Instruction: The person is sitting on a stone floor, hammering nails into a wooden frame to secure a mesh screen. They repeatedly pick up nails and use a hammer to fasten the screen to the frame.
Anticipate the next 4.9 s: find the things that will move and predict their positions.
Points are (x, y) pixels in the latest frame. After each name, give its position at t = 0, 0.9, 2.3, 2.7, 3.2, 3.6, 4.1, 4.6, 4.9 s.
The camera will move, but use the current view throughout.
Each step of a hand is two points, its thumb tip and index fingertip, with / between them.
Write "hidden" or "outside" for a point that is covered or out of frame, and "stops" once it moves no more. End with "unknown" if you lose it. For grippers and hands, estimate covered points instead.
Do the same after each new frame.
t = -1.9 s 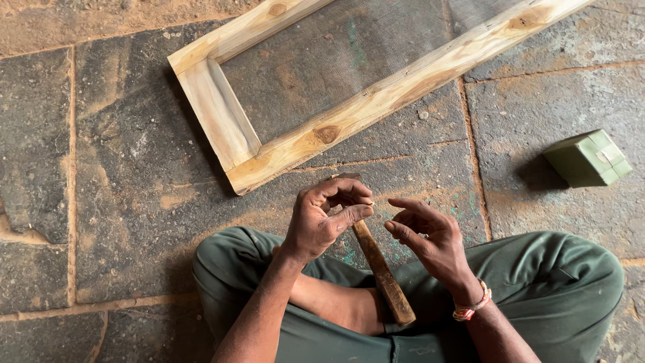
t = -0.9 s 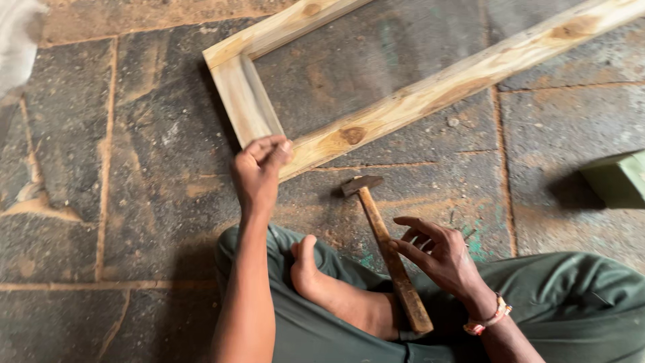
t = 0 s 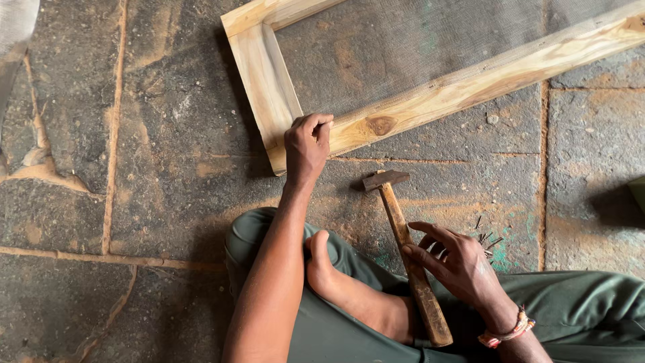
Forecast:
wooden-handled hammer: (408, 254) (408, 254) (384, 164) (379, 157) (378, 158) (381, 161) (376, 157) (377, 158) (370, 163)
small metal nail: (332, 123) (334, 123) (344, 120) (343, 120) (345, 122) hidden hidden hidden hidden
left hand: (328, 122)/(329, 119) (330, 122)/(332, 120) (340, 120)/(337, 106) (340, 120)/(333, 105) (339, 124)/(331, 107) (322, 120)/(261, 109) (325, 127)/(258, 113) (324, 123)/(261, 109) (327, 124)/(263, 110)
right hand: (409, 251)/(410, 223) (408, 250)/(409, 223) (392, 208)/(403, 166) (386, 195)/(393, 154) (385, 190)/(389, 154) (388, 195)/(392, 160) (385, 188)/(390, 155) (383, 182)/(384, 147) (381, 185)/(386, 152)

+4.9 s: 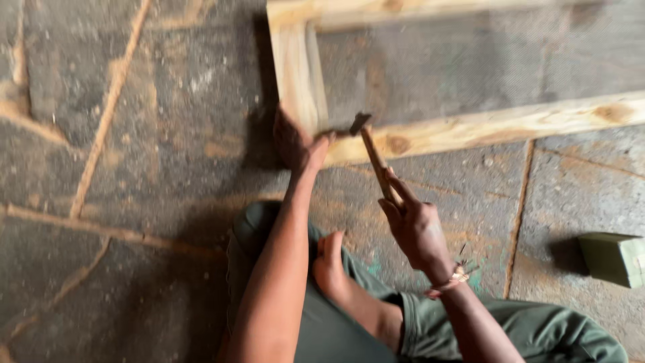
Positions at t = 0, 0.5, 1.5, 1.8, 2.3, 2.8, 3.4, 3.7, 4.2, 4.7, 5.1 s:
wooden-handled hammer: (382, 177) (396, 185) (401, 165) (392, 171) (400, 268) (376, 278) (350, 241) (348, 239) (346, 237) (353, 240) (368, 268)
left hand: (335, 132)/(277, 104) (339, 131)/(279, 104) (336, 129)/(282, 103) (335, 130)/(282, 101) (337, 151)/(287, 116) (427, 224)/(431, 221) (420, 240)/(426, 241) (428, 243)/(435, 244) (436, 247)/(446, 248) (432, 244)/(436, 248) (464, 240)/(465, 230)
right hand: (386, 200)/(396, 171) (381, 204)/(398, 173) (389, 200)/(400, 168) (389, 203)/(397, 173) (395, 277)/(401, 247) (364, 270)/(375, 242) (335, 262)/(342, 249) (333, 260)/(341, 248) (336, 256)/(342, 247) (343, 259)/(345, 250) (355, 260)/(366, 241)

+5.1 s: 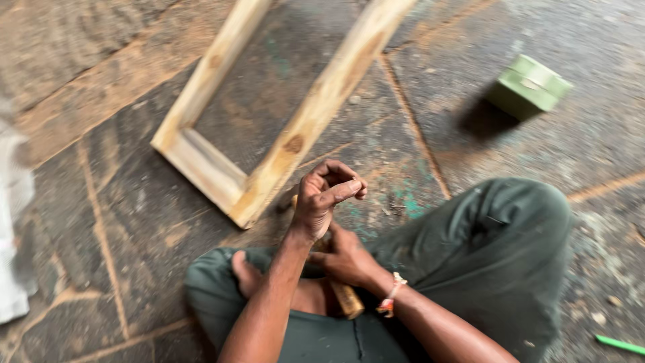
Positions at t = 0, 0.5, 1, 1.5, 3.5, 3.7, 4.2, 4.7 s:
wooden-handled hammer: (324, 252) (320, 249) (320, 248) (331, 241) (323, 208) (329, 214) (379, 253) (379, 253)
wooden frame with mesh screen: (277, 91) (277, 91) (277, 91) (277, 91) (294, 36) (300, 23) (289, 35) (256, 62)
small metal nail: (364, 188) (247, 182) hidden hidden hidden hidden hidden hidden
left hand: (353, 185)/(352, 175) (243, 179)/(242, 176) (249, 198)/(251, 191) (242, 201)/(233, 195) (244, 163)/(225, 161) (236, 166)/(216, 167) (199, 135)/(165, 130) (209, 152)/(178, 134)
right hand: (310, 253)/(317, 230) (324, 254)/(327, 219) (330, 250)/(337, 222) (346, 240)/(351, 221) (339, 227)/(342, 208) (350, 227)/(351, 208) (349, 212)/(359, 179) (317, 159)/(340, 117)

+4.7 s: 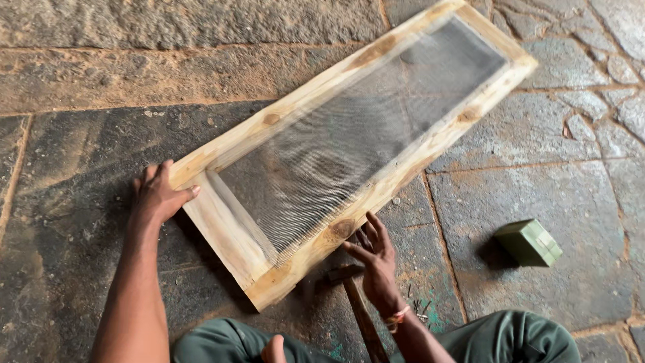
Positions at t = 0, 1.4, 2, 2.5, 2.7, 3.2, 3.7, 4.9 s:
wooden frame with mesh screen: (353, 146) (336, 141) (349, 184) stops
left hand: (201, 192)/(168, 159) (242, 235)/(191, 231) (221, 274)/(205, 269) (218, 271)/(219, 266) (216, 271)/(219, 269) (276, 249)/(270, 249) (343, 235)/(340, 234) (344, 235)/(346, 233)
right hand: (346, 245)/(368, 210) (371, 318)/(380, 281) (376, 300)/(390, 273) (373, 301)/(383, 277) (363, 301)/(375, 268) (317, 295)/(343, 238) (318, 306)/(341, 247) outside/(398, 317)

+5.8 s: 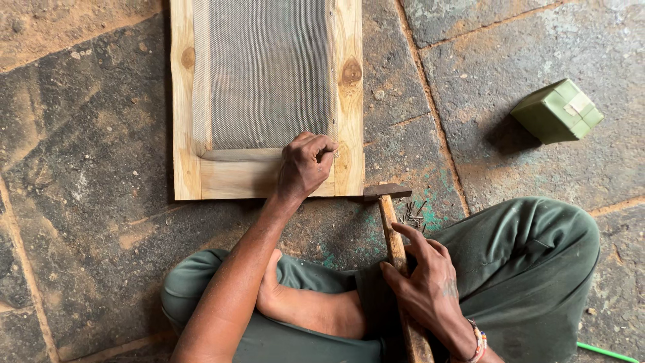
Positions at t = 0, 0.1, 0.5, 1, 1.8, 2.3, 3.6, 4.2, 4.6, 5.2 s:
wooden-handled hammer: (400, 264) (401, 263) (409, 249) (372, 190) (387, 182) (387, 169) (368, 181) (371, 179) (388, 171) (378, 182)
left hand: (330, 148)/(333, 148) (330, 148)/(332, 148) (331, 149)/(332, 148) (332, 145)/(326, 129) (330, 191)/(327, 140) (345, 187)/(335, 139) (354, 184)/(339, 136) (356, 185)/(342, 132) (355, 185)/(335, 129) (357, 183)/(330, 132)
right hand: (385, 267)/(398, 223) (388, 266)/(402, 223) (394, 257)/(412, 213) (380, 229)/(385, 187) (386, 219)/(398, 178) (384, 207)/(399, 167) (380, 214)/(387, 174) (381, 212)/(389, 176) (394, 196)/(396, 158) (397, 205)/(390, 169)

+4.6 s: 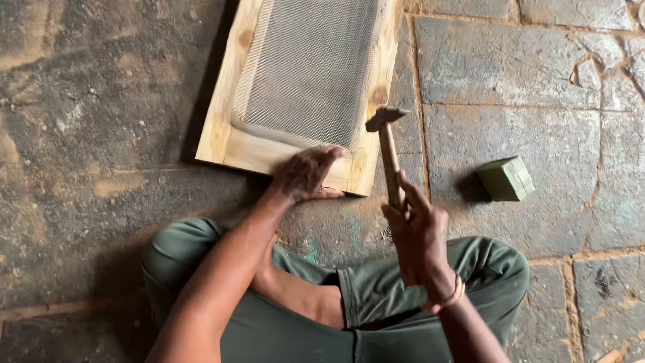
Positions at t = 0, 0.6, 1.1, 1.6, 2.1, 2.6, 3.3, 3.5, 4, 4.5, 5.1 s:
wooden-handled hammer: (394, 184) (381, 192) (384, 189) (441, 165) (450, 168) stops
wooden frame with mesh screen: (307, 86) (307, 86) (307, 86) (307, 86) (346, 48) (339, 91) (322, 103) (324, 103) (317, 103) stops
left hand: (341, 199)/(340, 146) (343, 198)/(336, 146) (341, 197)/(337, 141) (243, 114)/(210, 96) (213, 120)/(204, 121) (220, 148)/(210, 143) (240, 151)/(227, 155) (239, 149)/(228, 154) (237, 148)/(232, 146) (246, 164)/(244, 150) (241, 160)/(237, 159)
right hand: (383, 211)/(392, 181) (382, 221)/(384, 189) (380, 224)/(384, 188) (433, 164)/(443, 151) (359, 177)/(363, 168) (370, 191)/(373, 191) (338, 212)/(337, 176) (340, 206)/(339, 178) (253, 177)/(250, 163) (255, 173)/(253, 163) (246, 170)/(250, 168)

